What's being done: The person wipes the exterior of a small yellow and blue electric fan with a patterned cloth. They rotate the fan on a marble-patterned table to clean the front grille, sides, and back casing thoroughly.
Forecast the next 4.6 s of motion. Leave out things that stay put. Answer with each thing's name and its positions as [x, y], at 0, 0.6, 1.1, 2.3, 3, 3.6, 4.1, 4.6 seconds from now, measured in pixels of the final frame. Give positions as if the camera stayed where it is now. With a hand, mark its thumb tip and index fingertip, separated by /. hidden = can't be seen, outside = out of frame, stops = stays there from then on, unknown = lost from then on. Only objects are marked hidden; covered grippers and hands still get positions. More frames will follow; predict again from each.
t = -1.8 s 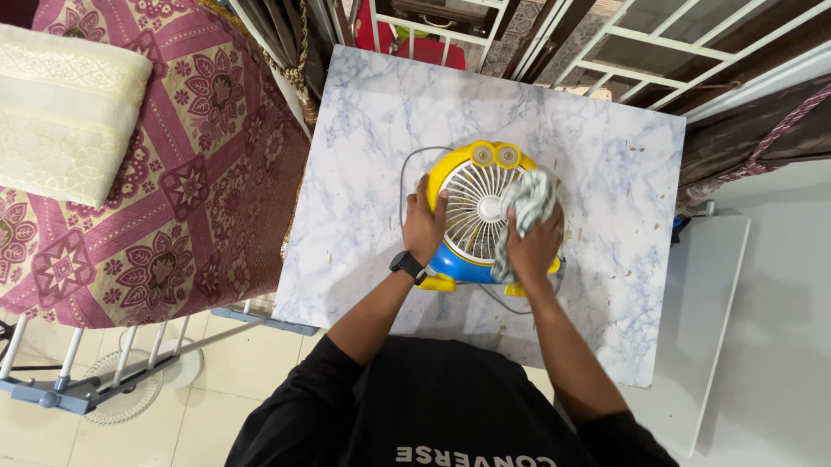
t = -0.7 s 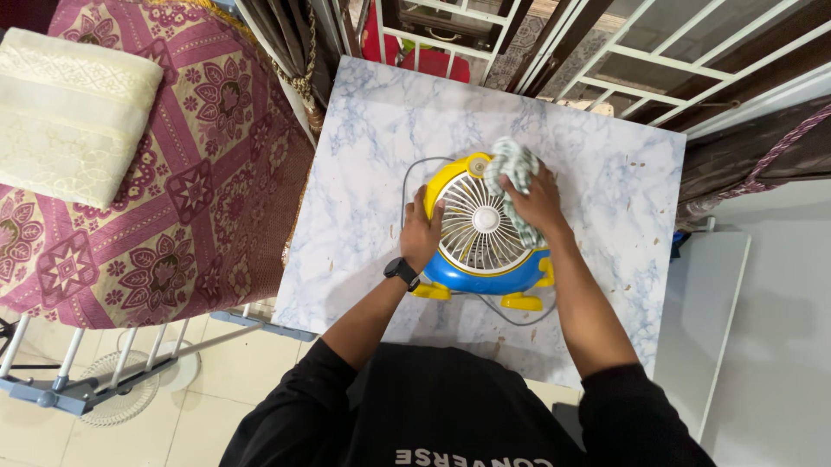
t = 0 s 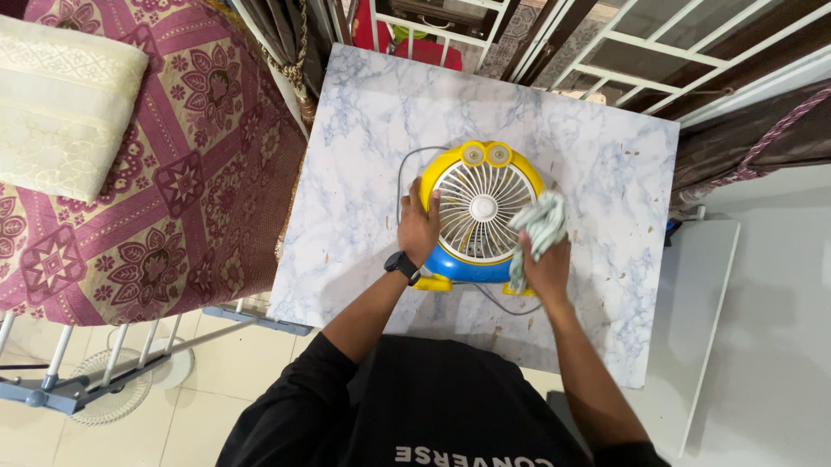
yellow and blue electric fan: [482, 211] [485, 221] [483, 226] [499, 217] [490, 214] [486, 211] [480, 212] [476, 213]
green and white checked cloth: [539, 228] [505, 166] [473, 164] [442, 215] [425, 210] [545, 228] [504, 219] [498, 164]
left hand: [436, 193]/[416, 177] [441, 199]/[423, 180] [442, 198]/[428, 179] [444, 214]/[438, 181] [379, 189]/[418, 182] [440, 199]/[417, 176] [435, 196]/[418, 173] [432, 197]/[414, 174]
right hand: [521, 234]/[539, 216] [493, 173]/[510, 150] [475, 193]/[472, 166] [438, 252]/[432, 210] [426, 238]/[418, 211] [535, 230]/[565, 212] [500, 241]/[518, 209] [490, 187]/[493, 154]

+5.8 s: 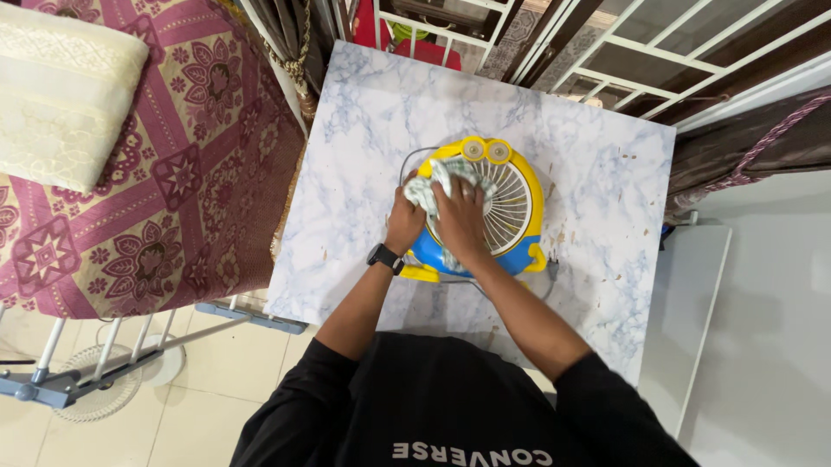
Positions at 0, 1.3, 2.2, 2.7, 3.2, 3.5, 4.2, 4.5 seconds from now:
green and white checked cloth: [439, 187] [448, 263] [526, 247] [493, 251] [490, 233] [520, 213] [578, 215] [551, 261]
left hand: [424, 197]/[420, 173] [431, 191]/[414, 171] [435, 189]/[414, 180] [435, 190]/[415, 178] [435, 189]/[418, 180] [437, 193]/[420, 183] [428, 159]/[438, 152] [417, 151]/[429, 159]
right hand: [439, 212]/[435, 185] [452, 299]/[444, 269] [517, 270]/[532, 240] [488, 287]/[492, 253] [477, 267]/[493, 232] [506, 229]/[531, 202] [547, 220]/[584, 193] [517, 263]/[566, 238]

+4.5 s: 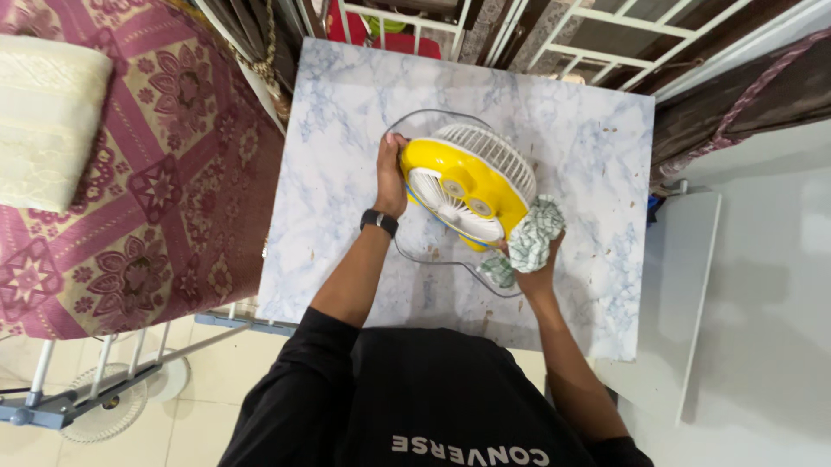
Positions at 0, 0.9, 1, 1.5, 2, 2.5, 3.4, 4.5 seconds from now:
yellow and blue electric fan: [467, 184] [469, 165] [461, 161] stops
green and white checked cloth: [532, 237] [543, 191] [502, 170] [509, 165] [505, 150] [517, 177] [509, 167] [503, 129]
left hand: [389, 137]/[403, 145] [478, 156]/[449, 114] [472, 154]/[448, 112] [466, 154]/[442, 116] [444, 144]/[443, 112] [450, 146]/[439, 111] [445, 149]/[435, 117] [441, 149]/[433, 115]
right hand: [499, 243]/[546, 214] [503, 210]/[536, 188] [479, 200]/[504, 174] [509, 173]/[519, 151] [504, 112]/[507, 103] [510, 182]/[522, 168] [485, 137]/[472, 135] [486, 98]/[481, 102]

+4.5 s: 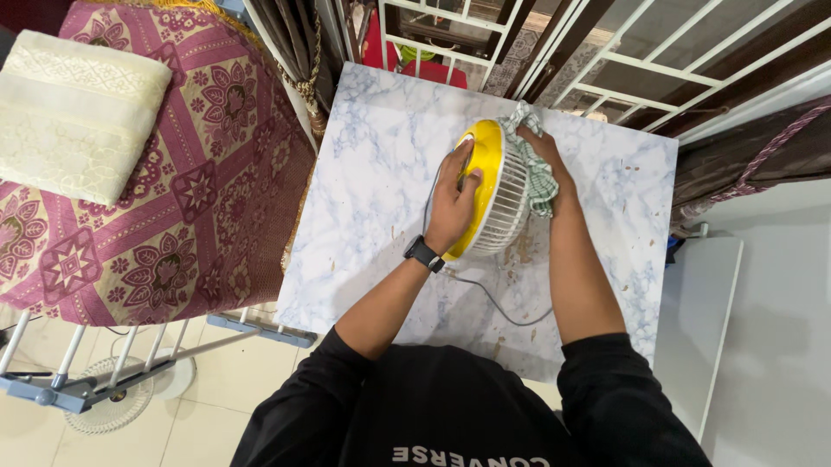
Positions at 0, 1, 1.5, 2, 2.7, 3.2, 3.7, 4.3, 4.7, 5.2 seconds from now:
green and white checked cloth: [532, 158] [521, 127] [525, 199] [526, 153] [516, 226] [523, 153] [522, 256] [529, 130] [548, 194] [519, 133]
right hand: [519, 128]/[513, 132] [513, 127]/[530, 111] [490, 239]/[505, 207] [504, 166]/[528, 148] [474, 257]/[494, 228] [510, 164]/[531, 155] [503, 251]/[508, 240] [516, 134]/[525, 123] [525, 179]/[525, 166] [511, 123]/[508, 115]

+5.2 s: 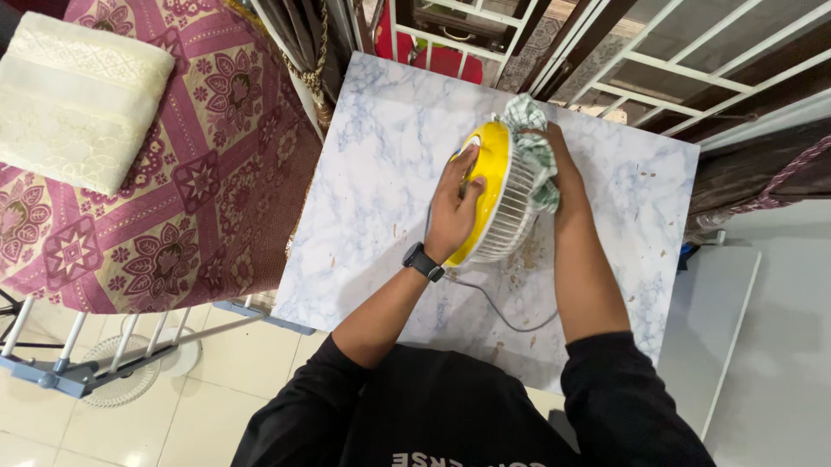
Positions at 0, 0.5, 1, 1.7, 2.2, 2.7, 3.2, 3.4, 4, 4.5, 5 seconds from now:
green and white checked cloth: [531, 140] [551, 188] [511, 238] [542, 181] [522, 242] [531, 126] [528, 234] [538, 279] [514, 209] [524, 147] [518, 211]
right hand: [523, 130]/[521, 121] [538, 179]/[521, 170] [482, 268]/[488, 249] [527, 180]/[543, 163] [480, 255]/[497, 231] [522, 132]/[515, 127] [517, 254]/[524, 229] [536, 270]/[558, 227] [490, 234]/[530, 203] [527, 133]/[538, 117] [497, 235]/[507, 218]

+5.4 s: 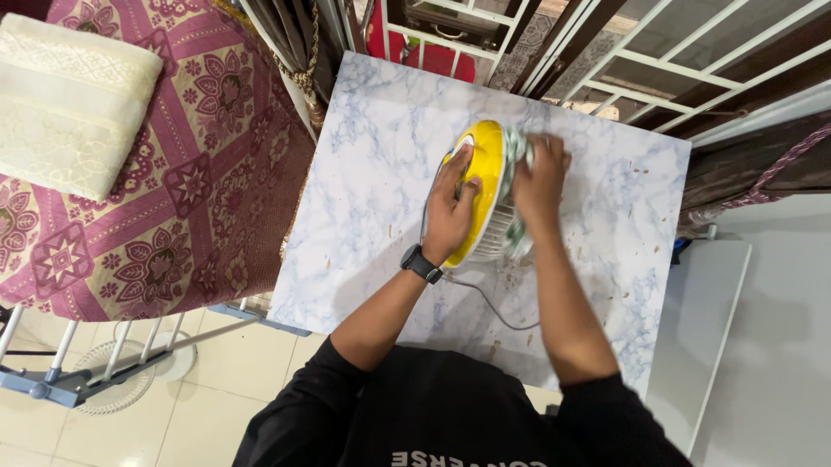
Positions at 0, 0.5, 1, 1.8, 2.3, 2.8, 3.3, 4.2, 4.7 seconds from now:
green and white checked cloth: [517, 162] [536, 179] [493, 262] [490, 258] [535, 216] [529, 180] [513, 253] [537, 169] [500, 179]
left hand: [473, 182]/[468, 149] [474, 179]/[468, 146] [473, 176]/[467, 142] [472, 177]/[466, 144] [470, 179]/[466, 146] [471, 179]/[465, 147] [468, 181]/[461, 148] [469, 180]/[464, 148] [456, 180]/[463, 150]
right hand: [523, 162]/[527, 139] [543, 157]/[540, 143] [501, 248]/[519, 232] [517, 245]/[521, 227] [535, 207]/[530, 190] [538, 167]/[542, 151] [511, 208]/[499, 204] [537, 149]/[525, 143] [473, 214]/[479, 183]

